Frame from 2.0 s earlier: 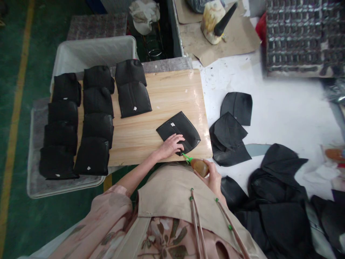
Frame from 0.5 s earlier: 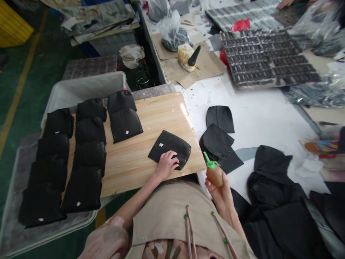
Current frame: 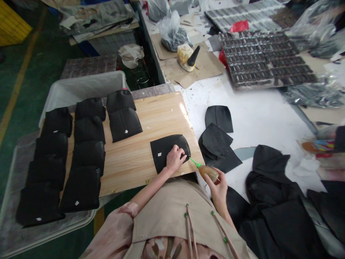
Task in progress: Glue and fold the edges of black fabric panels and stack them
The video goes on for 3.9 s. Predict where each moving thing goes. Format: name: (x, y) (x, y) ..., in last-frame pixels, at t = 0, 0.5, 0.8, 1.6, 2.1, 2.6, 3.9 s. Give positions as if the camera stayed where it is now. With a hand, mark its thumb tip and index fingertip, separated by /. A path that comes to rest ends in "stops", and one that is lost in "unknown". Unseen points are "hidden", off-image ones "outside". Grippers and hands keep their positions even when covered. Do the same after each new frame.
glue squeeze bottle with green nozzle: (208, 173) (205, 172) (203, 172) (197, 175) (193, 176) (189, 177) (173, 176)
left hand: (186, 156)/(183, 155) (185, 156)/(183, 155) (184, 156)/(183, 155) (183, 158)/(183, 154) (182, 158)/(182, 155) (161, 158)/(161, 157) (157, 159)/(155, 163)
right hand: (205, 175)/(213, 169) (202, 173)/(210, 167) (200, 175)/(208, 167) (194, 178)/(201, 169) (191, 179)/(197, 169) (186, 181)/(193, 170) (172, 181)/(175, 170)

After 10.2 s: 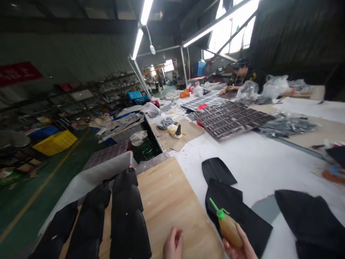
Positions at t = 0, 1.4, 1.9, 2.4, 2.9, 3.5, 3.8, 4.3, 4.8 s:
glue squeeze bottle with green nozzle: (229, 229) (275, 223) (252, 224) (238, 222) (234, 220) (210, 213) (201, 203) (198, 202) (196, 200)
black fabric panel with white sticker: (224, 196) (186, 180) (175, 211) (175, 212) (172, 235) (174, 228) stops
left hand: (187, 229)/(188, 230) (168, 169)/(171, 165) (166, 175)/(168, 172) (173, 200)/(176, 203) (177, 199)/(175, 200) (187, 218)/(182, 202) (190, 220)/(182, 199) stops
right hand: (236, 224)/(229, 222) (285, 225)/(268, 216) (258, 223)/(248, 218) (244, 219)/(236, 216) (239, 217)/(232, 213) (209, 212)/(213, 208) (199, 206)/(207, 197) (194, 204)/(200, 193) (193, 202)/(197, 192)

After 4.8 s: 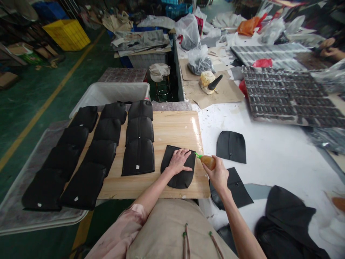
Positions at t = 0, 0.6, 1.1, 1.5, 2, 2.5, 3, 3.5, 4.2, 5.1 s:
glue squeeze bottle with green nozzle: (208, 162) (207, 162) (208, 169) (208, 175) (208, 179) (208, 183) (208, 189) (209, 194) (206, 200) (206, 200)
left hand: (192, 170)/(191, 153) (192, 170)/(191, 153) (191, 170)/(191, 153) (191, 169)/(191, 153) (188, 169)/(190, 157) (186, 187)/(186, 178) (185, 187)/(186, 178) (185, 186)/(187, 181) stops
right hand: (205, 162)/(212, 156) (205, 163)/(210, 157) (205, 170)/(211, 163) (204, 174)/(211, 168) (204, 179)/(212, 173) (205, 184)/(212, 176) (205, 190)/(212, 182) (205, 195)/(212, 187) (203, 201)/(210, 192) (203, 203)/(209, 193)

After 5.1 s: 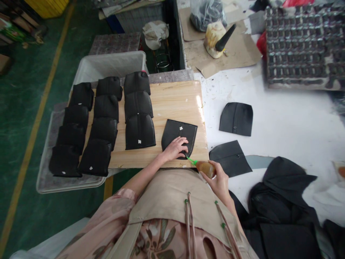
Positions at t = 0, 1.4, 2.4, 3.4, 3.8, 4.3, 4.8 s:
glue squeeze bottle with green nozzle: (205, 168) (216, 164) (210, 162) (208, 165) (205, 166) (205, 168) (201, 168)
left hand: (185, 156)/(186, 152) (193, 145)/(192, 142) (193, 145)/(192, 142) (194, 145)/(193, 141) (194, 144)/(193, 141) (181, 152)/(184, 145) (180, 155)/(184, 146)
right hand: (202, 171)/(208, 162) (212, 165)/(221, 160) (206, 164)/(216, 158) (204, 166)/(213, 159) (203, 167)/(211, 160) (202, 169)/(210, 161) (199, 170)/(206, 162)

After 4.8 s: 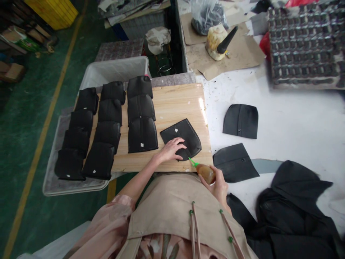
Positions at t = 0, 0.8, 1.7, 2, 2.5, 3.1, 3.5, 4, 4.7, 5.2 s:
glue squeeze bottle with green nozzle: (205, 173) (198, 173) (195, 172) (196, 173) (195, 173) (203, 173) (201, 173) (205, 171) (225, 173) (219, 176)
black fabric panel with white sticker: (181, 139) (181, 139) (181, 139) (181, 138) (181, 139) (181, 139) (181, 138) (181, 139) (186, 144) (186, 144)
left hand: (182, 158)/(186, 149) (181, 156)/(186, 149) (182, 156)/(186, 148) (182, 156)/(186, 149) (182, 156)/(185, 148) (181, 156)/(186, 148) (182, 156)/(186, 148) (182, 156)/(186, 149) (195, 156)/(193, 145) (197, 154)/(193, 145)
right hand: (202, 175)/(210, 166) (194, 175)/(201, 166) (192, 176)/(199, 166) (193, 176)/(199, 167) (192, 176)/(198, 166) (200, 175)/(208, 167) (198, 174)/(206, 167) (204, 172)/(210, 166) (225, 174)/(230, 170) (215, 177)/(225, 173)

